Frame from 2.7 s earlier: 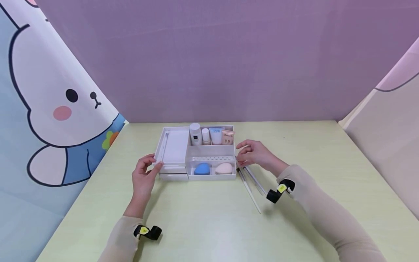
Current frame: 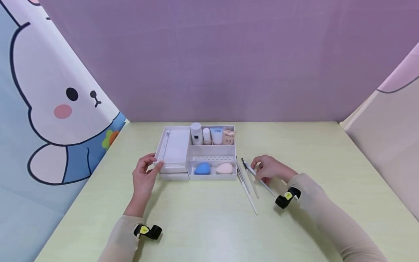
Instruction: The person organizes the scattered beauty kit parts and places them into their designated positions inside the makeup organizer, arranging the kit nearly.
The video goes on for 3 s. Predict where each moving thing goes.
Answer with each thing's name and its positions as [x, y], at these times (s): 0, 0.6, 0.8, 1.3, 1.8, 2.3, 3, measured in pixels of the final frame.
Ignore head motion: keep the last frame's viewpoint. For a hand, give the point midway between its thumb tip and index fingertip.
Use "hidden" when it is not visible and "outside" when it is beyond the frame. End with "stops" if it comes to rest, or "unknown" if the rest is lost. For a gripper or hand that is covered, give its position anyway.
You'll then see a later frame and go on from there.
pale blue-white makeup brush: [260, 180] [255, 172] [251, 171] [241, 166] [225, 161] [206, 157] [189, 155]
right hand: [254, 175] [250, 168] [247, 166] [236, 160] [220, 154] [202, 151] [186, 147]

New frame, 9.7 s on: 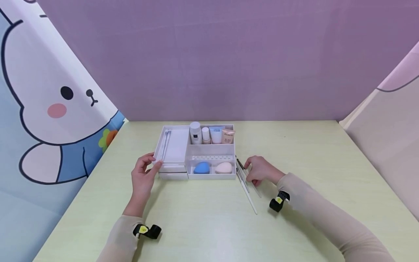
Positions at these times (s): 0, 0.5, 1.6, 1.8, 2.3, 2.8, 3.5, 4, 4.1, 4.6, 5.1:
beige makeup brush with black tip: [249, 178] [251, 176] [253, 170] [253, 165] [241, 160] [226, 156] [204, 153] [196, 150] [194, 150] [183, 145] [177, 138]
right hand: [247, 175] [248, 176] [249, 167] [249, 163] [238, 156] [221, 152] [200, 149] [192, 146] [190, 145] [180, 139] [176, 133]

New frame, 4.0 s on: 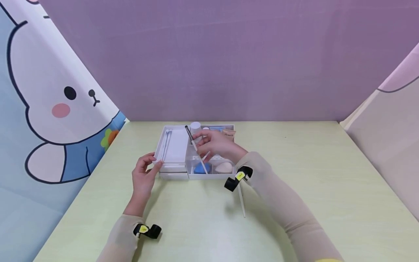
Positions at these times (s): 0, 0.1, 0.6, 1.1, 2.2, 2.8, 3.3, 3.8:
beige makeup brush with black tip: [196, 150] [195, 149] [184, 145] [178, 138] [177, 147] stops
right hand: [192, 146] [191, 144] [181, 139] [177, 133] [170, 139] [173, 139] [188, 143] [211, 150]

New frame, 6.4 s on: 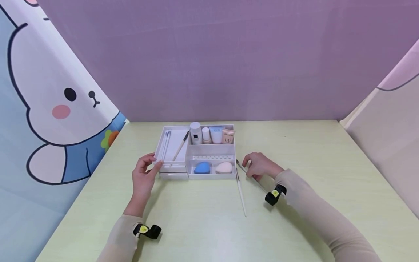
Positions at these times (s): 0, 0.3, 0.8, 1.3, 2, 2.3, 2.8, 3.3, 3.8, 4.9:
white makeup brush with gray bristles: [251, 176] [252, 176] [252, 174] [248, 164] [226, 156] [216, 154] [200, 150] [186, 147] [179, 140] [171, 146]
right hand: [245, 172] [246, 172] [246, 167] [243, 158] [220, 148] [210, 147] [195, 143] [183, 139] [178, 134] [172, 135]

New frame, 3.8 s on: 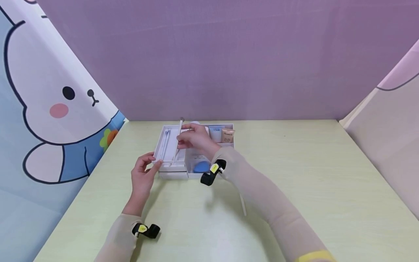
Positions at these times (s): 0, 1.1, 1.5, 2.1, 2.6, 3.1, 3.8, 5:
white makeup brush with gray bristles: [178, 139] [170, 145] stops
white makeup brush with dark bristles: [243, 205] [243, 205] [243, 205] [243, 205] [243, 205] [243, 205] [243, 205] [246, 193]
right hand: [177, 133] [171, 135] [171, 135] [173, 137] [188, 141] [211, 147] [234, 169] [239, 185]

